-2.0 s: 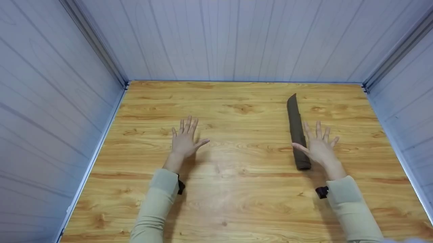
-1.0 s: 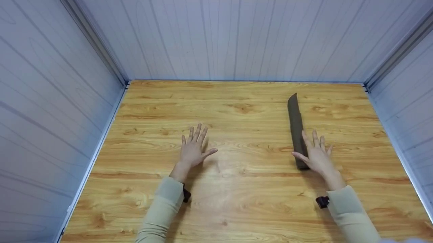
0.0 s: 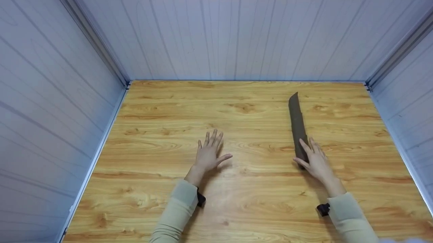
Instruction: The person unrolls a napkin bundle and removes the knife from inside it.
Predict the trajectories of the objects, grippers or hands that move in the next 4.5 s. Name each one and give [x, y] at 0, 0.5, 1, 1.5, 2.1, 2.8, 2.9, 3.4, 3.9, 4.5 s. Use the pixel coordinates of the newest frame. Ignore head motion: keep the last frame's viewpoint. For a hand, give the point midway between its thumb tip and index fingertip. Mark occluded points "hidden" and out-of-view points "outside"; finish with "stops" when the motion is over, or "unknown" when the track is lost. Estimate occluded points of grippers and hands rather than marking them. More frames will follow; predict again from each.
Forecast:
right hand: [295, 148] [296, 149] [297, 150] [297, 149] [299, 149] [303, 148] [303, 148] [305, 148] stops

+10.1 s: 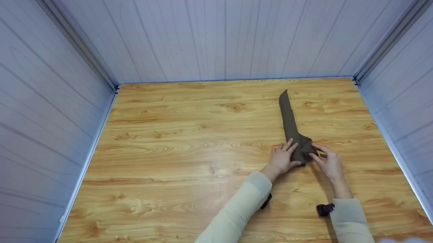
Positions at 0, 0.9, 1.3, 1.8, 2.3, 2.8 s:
right hand: [309, 148] [316, 146] [324, 147] [326, 145] [323, 144] [310, 146]

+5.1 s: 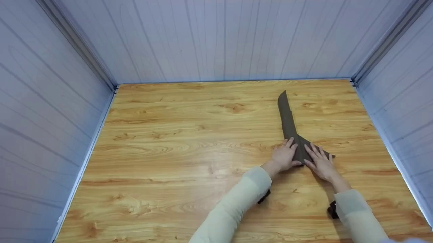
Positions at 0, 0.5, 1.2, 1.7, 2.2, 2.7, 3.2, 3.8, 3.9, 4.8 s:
left hand: [297, 152] [302, 154] [306, 156] [307, 157] [305, 157] [303, 157] unknown

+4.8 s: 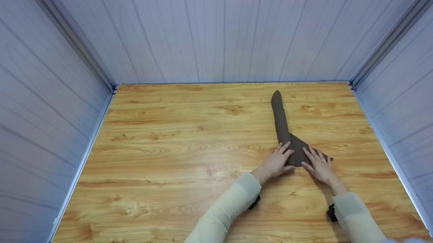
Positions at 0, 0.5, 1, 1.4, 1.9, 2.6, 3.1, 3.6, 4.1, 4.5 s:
left hand: [293, 158] [289, 158] [286, 159] [283, 159] [279, 160] [279, 160] [283, 157] [288, 154] stops

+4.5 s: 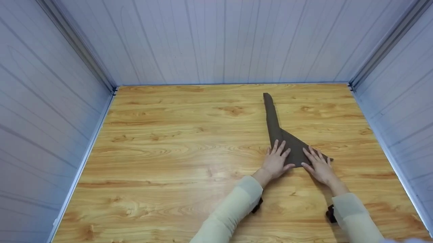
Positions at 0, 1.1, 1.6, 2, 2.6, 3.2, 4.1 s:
left hand: [290, 156] [286, 157] [284, 157] [282, 156] [279, 155] [276, 155] [269, 155]

